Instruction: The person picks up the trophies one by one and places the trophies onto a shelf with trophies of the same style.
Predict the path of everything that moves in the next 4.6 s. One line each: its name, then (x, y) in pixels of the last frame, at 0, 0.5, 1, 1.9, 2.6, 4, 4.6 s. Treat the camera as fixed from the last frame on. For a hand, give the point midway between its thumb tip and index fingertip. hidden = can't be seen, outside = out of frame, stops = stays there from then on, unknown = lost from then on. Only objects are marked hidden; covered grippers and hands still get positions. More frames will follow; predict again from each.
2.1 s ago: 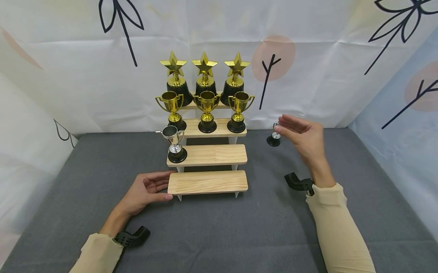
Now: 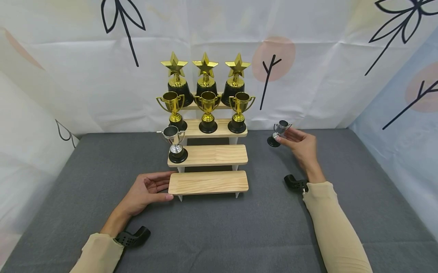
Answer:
small silver cup trophy with black base: (277, 133) (277, 133) (277, 133) (277, 134) (277, 134) (274, 124) (272, 124)
right hand: (282, 133) (279, 134) (277, 135) (276, 136) (274, 136) (271, 127) (271, 126)

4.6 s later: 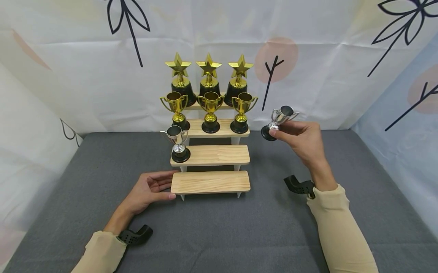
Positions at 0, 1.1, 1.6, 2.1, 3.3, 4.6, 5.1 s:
small silver cup trophy with black base: (276, 124) (262, 132) (255, 135) (245, 139) (220, 142) (211, 144) (211, 144)
right hand: (273, 127) (258, 135) (251, 139) (243, 143) (216, 148) (206, 149) (206, 148)

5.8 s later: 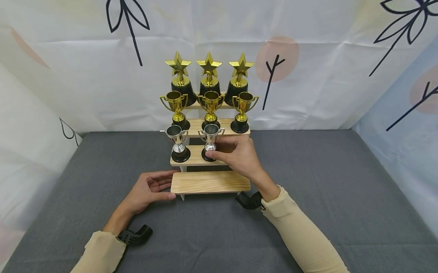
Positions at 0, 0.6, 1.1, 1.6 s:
right hand: (206, 148) (206, 148) (206, 149) (221, 149)

